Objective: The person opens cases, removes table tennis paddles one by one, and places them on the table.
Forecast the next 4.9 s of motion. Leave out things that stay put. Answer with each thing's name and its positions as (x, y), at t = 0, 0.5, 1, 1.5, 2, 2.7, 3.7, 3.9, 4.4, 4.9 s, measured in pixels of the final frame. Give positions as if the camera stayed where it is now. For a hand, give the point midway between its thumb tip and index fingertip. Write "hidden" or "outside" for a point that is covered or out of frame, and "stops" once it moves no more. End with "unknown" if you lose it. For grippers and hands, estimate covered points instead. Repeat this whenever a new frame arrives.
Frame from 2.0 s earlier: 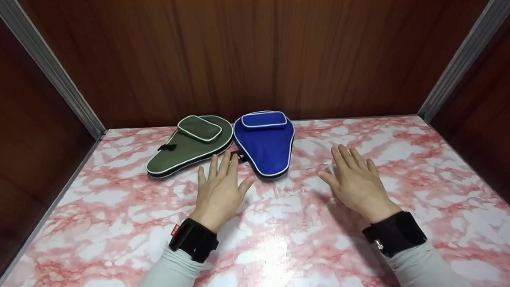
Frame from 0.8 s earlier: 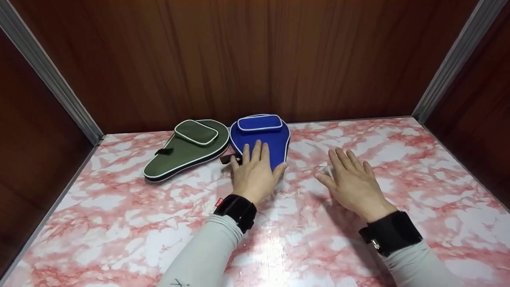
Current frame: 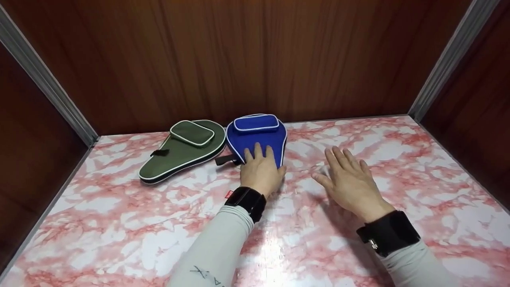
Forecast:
blue paddle case: (257, 145) (260, 145) (266, 155) (268, 167) (272, 179) (271, 185) (279, 205) (285, 213) (287, 214) (289, 207)
left hand: (280, 153) (278, 158) (269, 174) (262, 190) (254, 203) (275, 197) (285, 216) (288, 223) (281, 221) (270, 198)

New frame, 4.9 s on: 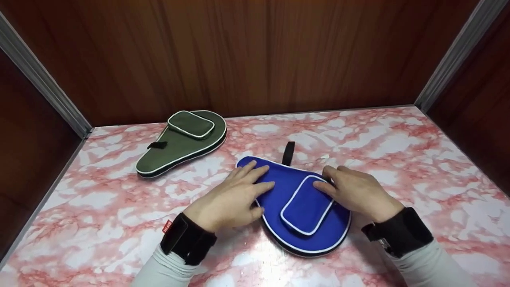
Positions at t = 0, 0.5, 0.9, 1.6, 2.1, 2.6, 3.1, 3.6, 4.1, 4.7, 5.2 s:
blue paddle case: (294, 203) (292, 201) (281, 188) (280, 187) (278, 186) (278, 186) (278, 186) (277, 186) (280, 186) (278, 200) (277, 200)
left hand: (274, 193) (309, 203) (297, 193) (293, 191) (293, 190) (293, 191) (293, 191) (292, 191) (294, 211) (298, 214) unknown
right hand: (322, 182) (322, 182) (316, 178) (336, 199) (332, 199) (330, 207) (330, 221) (326, 225) (335, 207) (340, 198) (341, 204)

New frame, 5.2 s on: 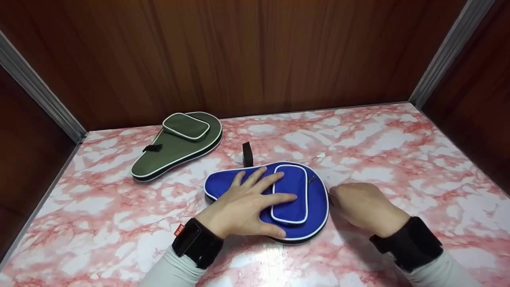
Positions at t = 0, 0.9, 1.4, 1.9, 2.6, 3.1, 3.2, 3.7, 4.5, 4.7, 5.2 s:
blue paddle case: (274, 200) (273, 199) (268, 198) (268, 197) (267, 196) (268, 192) (272, 189) (273, 184) stops
right hand: (338, 202) (336, 223) (336, 204) (336, 202) (331, 217) (325, 208) (328, 200) (330, 191) (329, 202) (323, 206) (318, 201)

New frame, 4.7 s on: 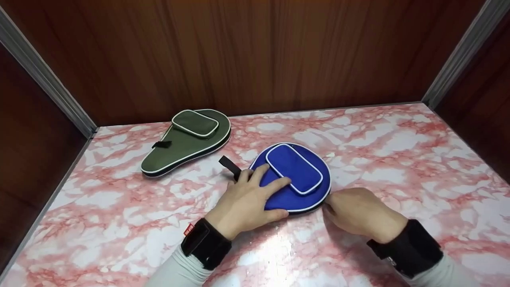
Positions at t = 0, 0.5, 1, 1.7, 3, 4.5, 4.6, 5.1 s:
left hand: (293, 192) (292, 192) (291, 202) (291, 201) (301, 215) (302, 213) stops
right hand: (333, 207) (328, 201) (338, 192) (330, 197) (331, 196) (324, 210) stops

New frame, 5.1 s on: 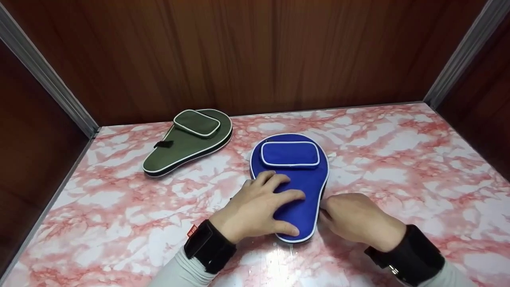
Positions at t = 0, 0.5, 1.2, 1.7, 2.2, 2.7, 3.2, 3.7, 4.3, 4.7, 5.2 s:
blue paddle case: (290, 181) (284, 181) (283, 182) (283, 182) (281, 182) (280, 183) (280, 183) (273, 182) stops
left hand: (305, 211) (303, 208) (305, 208) (304, 207) (305, 206) (306, 206) (306, 205) (305, 202) stops
right hand: (327, 213) (331, 200) (331, 206) (332, 210) (333, 206) (337, 213) (340, 221) (343, 203) (345, 208) (345, 218) (337, 227)

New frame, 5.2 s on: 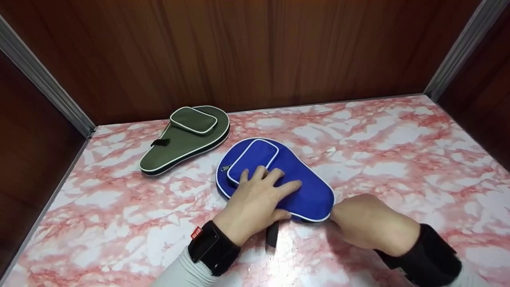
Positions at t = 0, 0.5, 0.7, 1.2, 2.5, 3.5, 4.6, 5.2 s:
blue paddle case: (271, 179) (271, 179) (270, 178) (271, 178) (287, 178) (284, 176) (276, 177) (265, 182)
left hand: (301, 196) (300, 195) (301, 195) (296, 194) (310, 183) (307, 176) (267, 184) (243, 198)
right hand: (337, 223) (333, 230) (320, 230) (314, 226) (336, 161) (334, 160) (315, 171) (305, 192)

